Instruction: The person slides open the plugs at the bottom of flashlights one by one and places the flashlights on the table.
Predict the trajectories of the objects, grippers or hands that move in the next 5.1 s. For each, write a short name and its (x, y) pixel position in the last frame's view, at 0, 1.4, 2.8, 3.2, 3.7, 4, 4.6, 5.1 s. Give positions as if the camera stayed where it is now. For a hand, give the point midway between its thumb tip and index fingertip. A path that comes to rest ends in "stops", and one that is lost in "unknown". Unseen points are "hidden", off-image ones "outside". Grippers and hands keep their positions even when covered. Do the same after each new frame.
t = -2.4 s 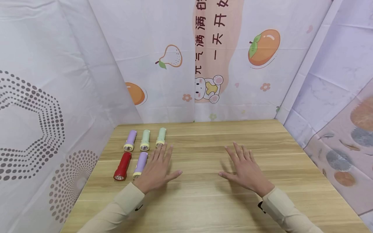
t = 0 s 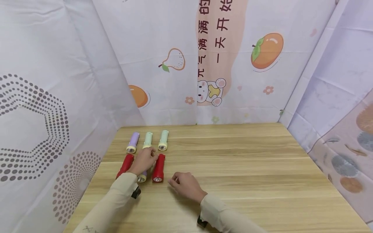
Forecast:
red flashlight: (159, 168) (159, 168) (158, 169) (161, 168) (166, 167) (171, 167) (178, 168) (184, 168)
left hand: (155, 154) (158, 159) (156, 158) (159, 156) (164, 154) (168, 155) (175, 156) (180, 156)
right hand: (168, 185) (155, 180) (155, 182) (158, 181) (165, 180) (169, 181) (176, 182) (181, 182)

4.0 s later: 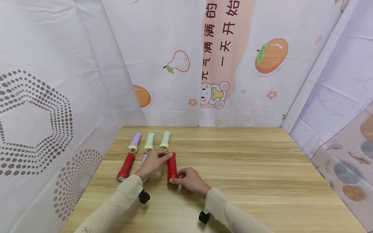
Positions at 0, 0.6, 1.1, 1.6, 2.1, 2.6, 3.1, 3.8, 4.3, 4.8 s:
red flashlight: (172, 168) (179, 169) (185, 170) (190, 170) (197, 172) (202, 173) (208, 175) (213, 176) stops
left hand: (170, 156) (176, 157) (182, 157) (188, 158) (194, 161) (200, 162) (206, 163) (211, 165) stops
right hand: (170, 182) (177, 183) (182, 183) (189, 184) (195, 186) (200, 187) (207, 188) (212, 190) stops

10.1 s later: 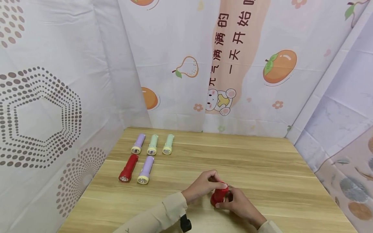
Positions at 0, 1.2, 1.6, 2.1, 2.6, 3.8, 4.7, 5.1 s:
red flashlight: (220, 194) (219, 193) (217, 188) (217, 185) (219, 182) (230, 175) (241, 174) (244, 173)
left hand: (222, 187) (224, 190) (220, 181) (218, 174) (218, 169) (230, 164) (241, 165) (245, 164)
right hand: (216, 202) (215, 201) (217, 200) (218, 199) (220, 197) (231, 189) (243, 187) (247, 184)

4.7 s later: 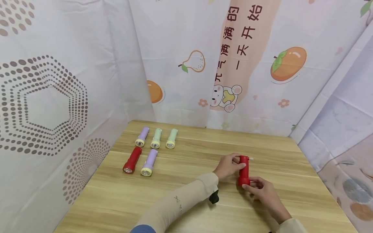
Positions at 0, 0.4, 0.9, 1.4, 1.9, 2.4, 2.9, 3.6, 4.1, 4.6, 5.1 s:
red flashlight: (244, 171) (247, 170) (252, 169) stops
left hand: (244, 162) (248, 161) (251, 162) (255, 163) (254, 164) (253, 165) (249, 167) (234, 172) (225, 189) (220, 190) (206, 178)
right hand: (245, 184) (249, 181) (255, 180) (257, 180) (256, 179) (258, 179) (260, 178) (251, 174) (232, 189) (227, 189) (221, 180)

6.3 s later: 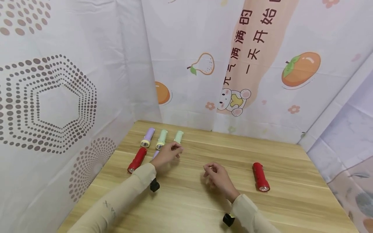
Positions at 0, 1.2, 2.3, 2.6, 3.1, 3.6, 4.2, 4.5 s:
left hand: (181, 150) (172, 137) (170, 133) (171, 133) (172, 134) (173, 136) (174, 134) (175, 130)
right hand: (204, 169) (187, 158) (178, 151) (175, 149) (174, 147) (173, 147) stops

